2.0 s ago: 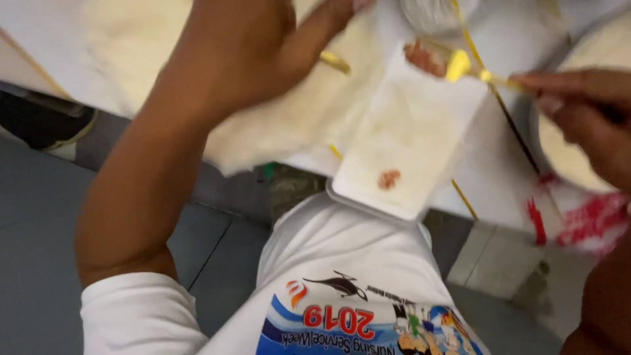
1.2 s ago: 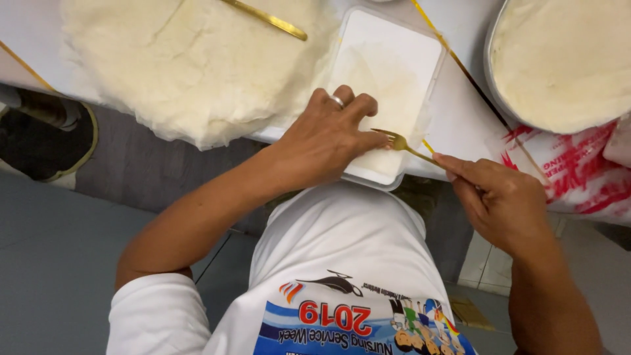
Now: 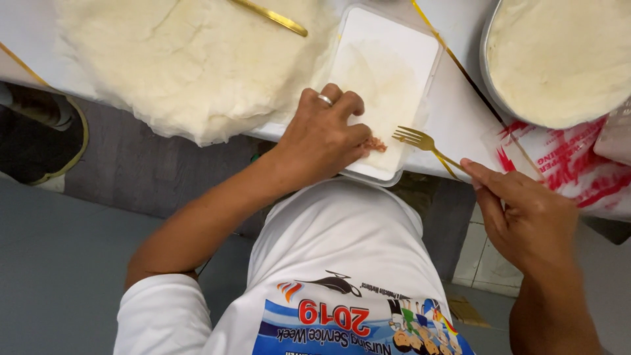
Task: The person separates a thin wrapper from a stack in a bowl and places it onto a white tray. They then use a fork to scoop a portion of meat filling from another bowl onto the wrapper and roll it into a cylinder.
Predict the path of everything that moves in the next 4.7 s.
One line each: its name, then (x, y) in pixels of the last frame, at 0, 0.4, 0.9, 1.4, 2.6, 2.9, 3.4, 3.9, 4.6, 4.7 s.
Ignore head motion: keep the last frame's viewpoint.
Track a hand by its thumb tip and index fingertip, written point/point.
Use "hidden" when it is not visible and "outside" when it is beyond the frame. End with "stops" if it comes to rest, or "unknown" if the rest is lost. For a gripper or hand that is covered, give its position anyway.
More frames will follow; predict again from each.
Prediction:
gold fork: (441, 156) (446, 151) (449, 141) outside outside outside outside outside outside outside
left hand: (371, 140)/(357, 143) (366, 140)/(364, 132) (347, 129)/(351, 119) (361, 141)/(361, 121) (339, 131)/(335, 100) (341, 128)/(336, 97) (344, 123)/(339, 92) stops
right hand: (480, 177)/(468, 163) (488, 175)/(475, 161) (490, 172)/(477, 151) outside outside outside outside outside outside outside

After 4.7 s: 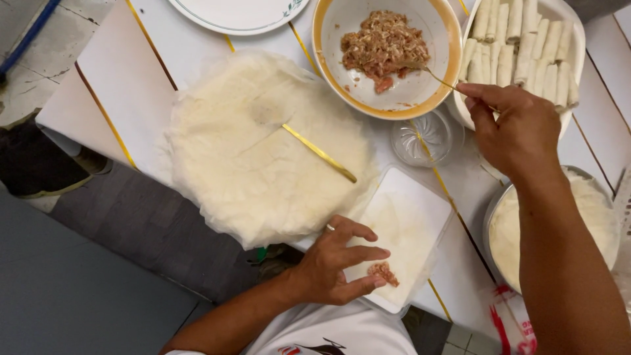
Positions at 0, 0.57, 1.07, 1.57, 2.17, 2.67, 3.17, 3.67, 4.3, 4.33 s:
gold fork: (438, 79) (437, 79) (431, 98) (417, 106) (439, 93) (452, 101) (469, 194) (447, 290) (479, 273) (482, 260)
left hand: (383, 278)/(385, 254) (379, 278)/(381, 253) (379, 279)/(381, 256) (379, 280)/(381, 257) (380, 280)/(381, 257) (380, 281)/(383, 256) (367, 256)/(376, 240) (396, 279)/(412, 284) (383, 295)/(402, 292) (382, 297)/(402, 293)
right hand: (476, 101)/(465, 85) (472, 93)/(457, 81) (470, 105)/(453, 99) (453, 116)/(436, 113) (474, 105)/(461, 102) (491, 118)/(477, 112) (520, 217)/(500, 202) (491, 306)/(471, 295) (526, 299)/(512, 282) (529, 290)/(516, 273)

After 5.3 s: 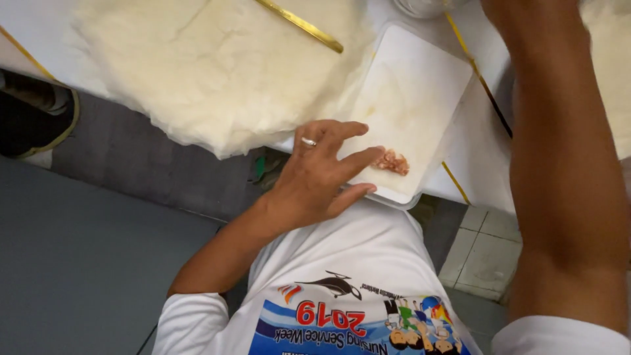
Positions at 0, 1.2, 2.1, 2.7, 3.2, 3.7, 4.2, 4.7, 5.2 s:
portion of meat filling: (391, 162) (402, 167) (405, 172) (405, 170) (398, 167) (403, 170) (402, 169) (393, 168) (399, 172)
left hand: (375, 186)/(381, 155) (381, 176)/(380, 156) (386, 137)/(391, 124) (395, 156)/(374, 164) (395, 160)/(386, 158) (396, 170)/(390, 157) (383, 170)/(392, 148) (391, 160)/(379, 160) (383, 161)/(385, 142)

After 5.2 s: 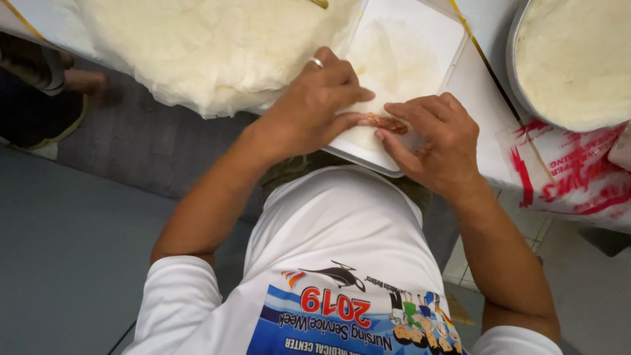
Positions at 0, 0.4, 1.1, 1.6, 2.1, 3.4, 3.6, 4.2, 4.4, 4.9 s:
portion of meat filling: (384, 123) (369, 120) (382, 121) (384, 122) (391, 123) (391, 123) (391, 125) (384, 121) stops
left hand: (370, 119)/(370, 98) (370, 116)/(356, 115) (365, 111)/(352, 114) (363, 109)/(357, 113) (375, 125)/(380, 109) (382, 129)/(385, 114) (390, 122)/(382, 118) (361, 113)/(362, 101) (367, 119)/(356, 115) (370, 115)/(353, 114)
right hand: (379, 126)/(389, 110) (374, 117)/(374, 117) (378, 125)/(385, 111) (378, 125)/(383, 110) (413, 136)/(419, 119) (409, 131)/(410, 121) (404, 125)/(397, 123) (406, 127)/(409, 116) (387, 129)/(392, 117) (385, 126)/(390, 117)

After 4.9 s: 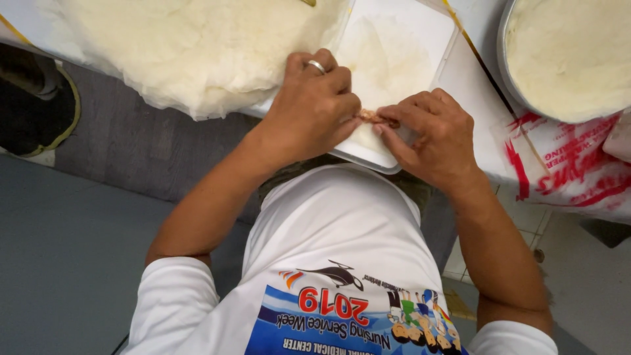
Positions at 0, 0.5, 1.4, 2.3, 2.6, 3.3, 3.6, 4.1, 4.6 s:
portion of meat filling: (374, 117) (364, 115) hidden (359, 117) (375, 121) (380, 120) stops
left hand: (361, 112)/(344, 111) (347, 120)/(347, 105) (342, 118)/(349, 92) (363, 119)/(351, 111) (363, 108)/(347, 112) (370, 120)/(361, 113) (375, 111)/(356, 114) (376, 117)/(364, 115) (357, 124)/(358, 110)
right hand: (376, 122)/(381, 113) (364, 116)/(372, 113) (360, 111)/(350, 111) (361, 117)/(364, 116) (375, 126)/(380, 110) (389, 124)/(392, 121) (380, 122)/(388, 119) (380, 120)/(381, 117) (406, 129)/(408, 112)

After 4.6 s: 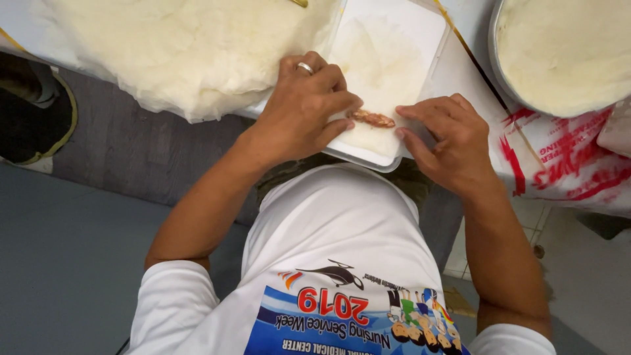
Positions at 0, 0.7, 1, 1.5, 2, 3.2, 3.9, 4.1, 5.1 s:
left hand: (351, 123)/(351, 109) (342, 126)/(351, 97) (334, 124)/(346, 94) (309, 110)/(317, 94) (331, 138)/(330, 126) (347, 128)/(340, 136) (357, 114)/(359, 114) (352, 111)/(357, 108) (352, 100)/(357, 92)
right hand: (399, 126)/(401, 110) (376, 120)/(385, 115) (398, 129)/(409, 104) (429, 147)/(440, 136) (373, 150)/(384, 147) (378, 157)/(393, 142) (380, 148)/(396, 130) (393, 132)/(396, 129) (372, 122)/(375, 113)

